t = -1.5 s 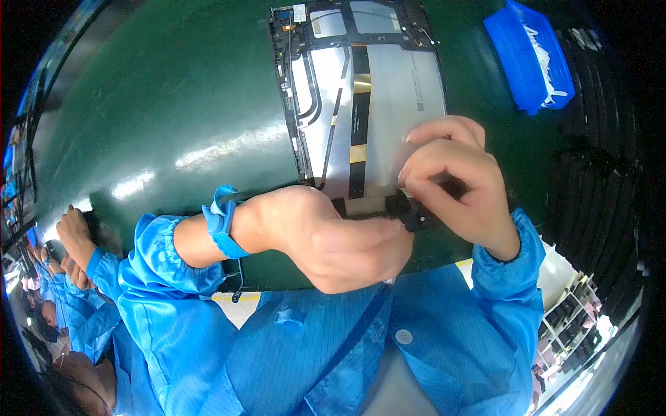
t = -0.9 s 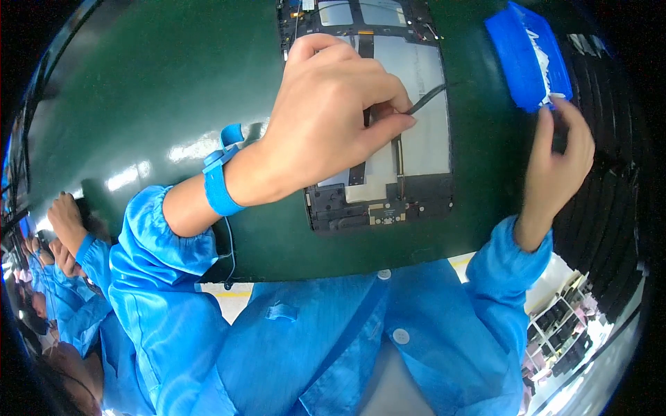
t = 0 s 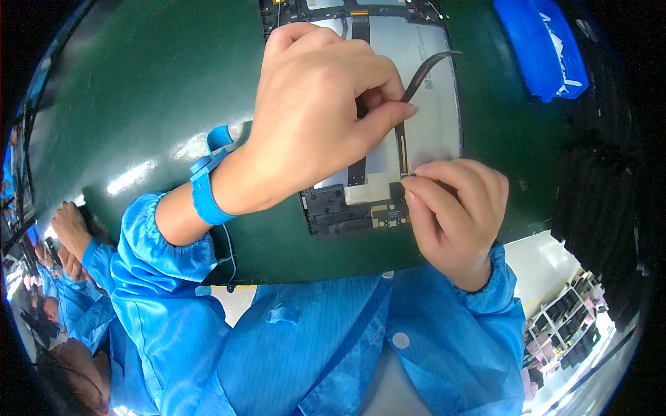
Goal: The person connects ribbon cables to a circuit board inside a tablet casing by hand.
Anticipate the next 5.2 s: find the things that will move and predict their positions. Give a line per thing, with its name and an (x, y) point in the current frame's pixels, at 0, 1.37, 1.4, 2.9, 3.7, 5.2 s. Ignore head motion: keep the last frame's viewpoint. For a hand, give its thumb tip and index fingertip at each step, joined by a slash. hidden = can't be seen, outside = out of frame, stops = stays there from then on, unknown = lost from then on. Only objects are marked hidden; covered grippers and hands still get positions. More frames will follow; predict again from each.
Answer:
open black tablet casing: (373, 114) (373, 114) (373, 114) outside outside hidden
left hand: (396, 110)/(375, 103) (399, 109)/(399, 86) (400, 108)/(403, 79) (212, 16)/outside unknown
right hand: (414, 195)/(413, 180) (422, 214)/(414, 169) (425, 222)/(415, 178) (390, 49)/(393, 9) (340, 92)/(335, 66) (356, 97)/(347, 97)

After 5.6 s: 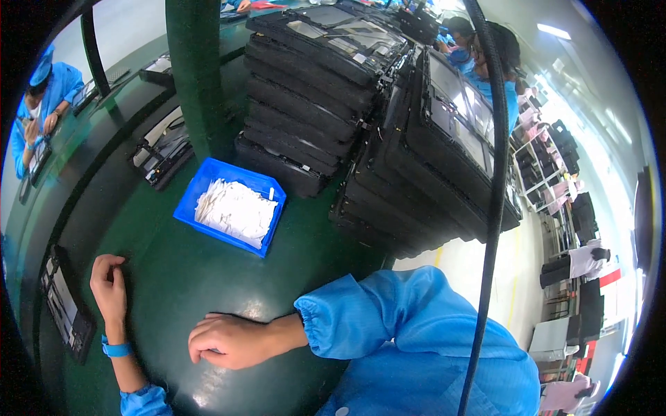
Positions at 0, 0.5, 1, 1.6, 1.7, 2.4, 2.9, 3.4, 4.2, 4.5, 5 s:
open black tablet casing: (164, 148) (164, 148) (159, 160) (143, 161) (161, 157) (107, 200) (202, 365) (219, 370) (224, 351) (213, 349) (213, 349)
narrow black ribbon cable: hidden hidden hidden hidden hidden hidden (214, 317) (227, 345) hidden hidden hidden
wide black and gold ribbon cable: hidden hidden hidden hidden hidden hidden (214, 337) (228, 359) hidden hidden hidden
left hand: (114, 269)/(117, 263) (119, 248)/(119, 248) (137, 182)/(126, 202) (103, 193)/(106, 202) (117, 187)/(121, 195) (75, 259)/(77, 251) (132, 323)/(133, 298) (193, 385)/(167, 367) (170, 386)/(147, 371) (131, 353)/(116, 337) (122, 343)/(115, 330)
right hand: (206, 356)/(203, 361) (205, 363)/(202, 367) (210, 351)/(206, 354) (200, 365)/(197, 370) (207, 350)/(203, 354) (208, 343)/(203, 348) (211, 275)/(190, 284) (237, 311)/(214, 275) (227, 326)/(203, 278) (229, 357)/(204, 353) (240, 389)/(233, 381)

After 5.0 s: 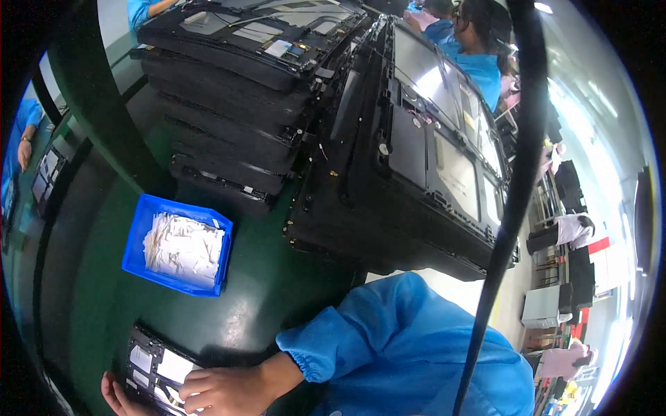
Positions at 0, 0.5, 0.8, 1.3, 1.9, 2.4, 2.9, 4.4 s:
left hand: (112, 383)/(103, 371) (116, 383)/(106, 375) (169, 410)/(157, 399) (198, 413)/(182, 408) outside outside outside (196, 394)/(182, 397)
right hand: outside outside/(212, 411) outside/(217, 410) (216, 414)/(210, 400) outside outside outside (215, 338)/(197, 343)

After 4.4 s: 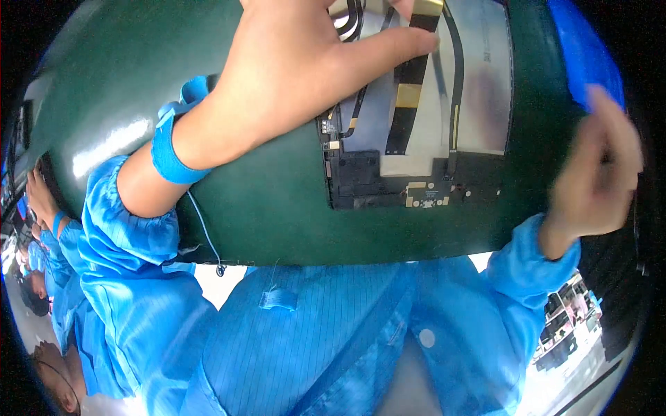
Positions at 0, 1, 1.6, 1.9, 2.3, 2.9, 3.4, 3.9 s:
narrow black ribbon cable: (459, 78) (459, 78) (459, 78) (506, 63) (498, 219) (525, 68) (492, 75) (500, 66)
wide black and gold ribbon cable: (414, 68) (441, 53) (456, 30) (463, 7) (463, 7) hidden hidden hidden
left hand: (398, 43)/(401, 11) (422, 35)/outside (431, 9)/outside (496, 87)/(514, 48) (512, 194)/(528, 178) (500, 67)/(511, 60) (484, 44)/(490, 49) (474, 63)/(483, 55)
right hand: (590, 117)/(592, 93) (464, 188)/(445, 120) (498, 115)/(502, 60) (487, 120)/(498, 103) (495, 149)/(495, 131) unknown

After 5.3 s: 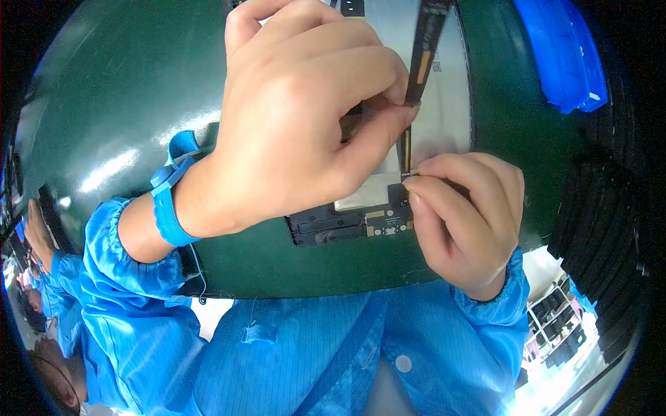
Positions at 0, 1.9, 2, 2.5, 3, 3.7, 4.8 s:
open black tablet casing: (369, 114) (369, 114) (369, 114) (319, 81) (303, 9) hidden hidden
left hand: (368, 112)/(364, 102) (326, 100)/outside (304, 87)/outside (264, 183)/(213, 106) (156, 65)/(165, 12) (256, 3)/outside (440, 56)/(454, 49)
right hand: (420, 197)/(420, 180) (359, 228)/(380, 156) (389, 142)/(456, 55) (345, 113)/(377, 20) (388, 112)/(416, 13) (349, 132)/(337, 126) (413, 119)/(397, 114)

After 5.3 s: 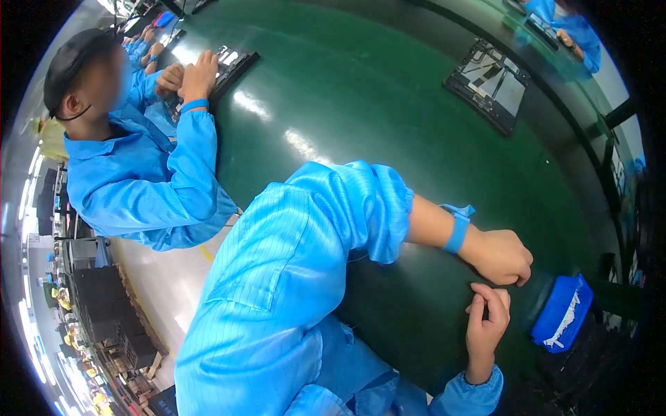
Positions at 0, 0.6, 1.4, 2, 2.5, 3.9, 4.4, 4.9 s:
open black tablet casing: hidden (603, 283) (603, 283) (603, 283) (603, 283) (592, 268) (594, 265) (544, 230)
left hand: (513, 281)/(514, 284) (499, 280)/(504, 288) (499, 273)/(504, 283) (505, 283)/(510, 288) (509, 291)/(513, 296) (585, 246)/(578, 236) (593, 242)/(589, 236) (533, 144)/(533, 148)
right hand: (477, 298)/(474, 289) (463, 300)/(463, 293) unknown

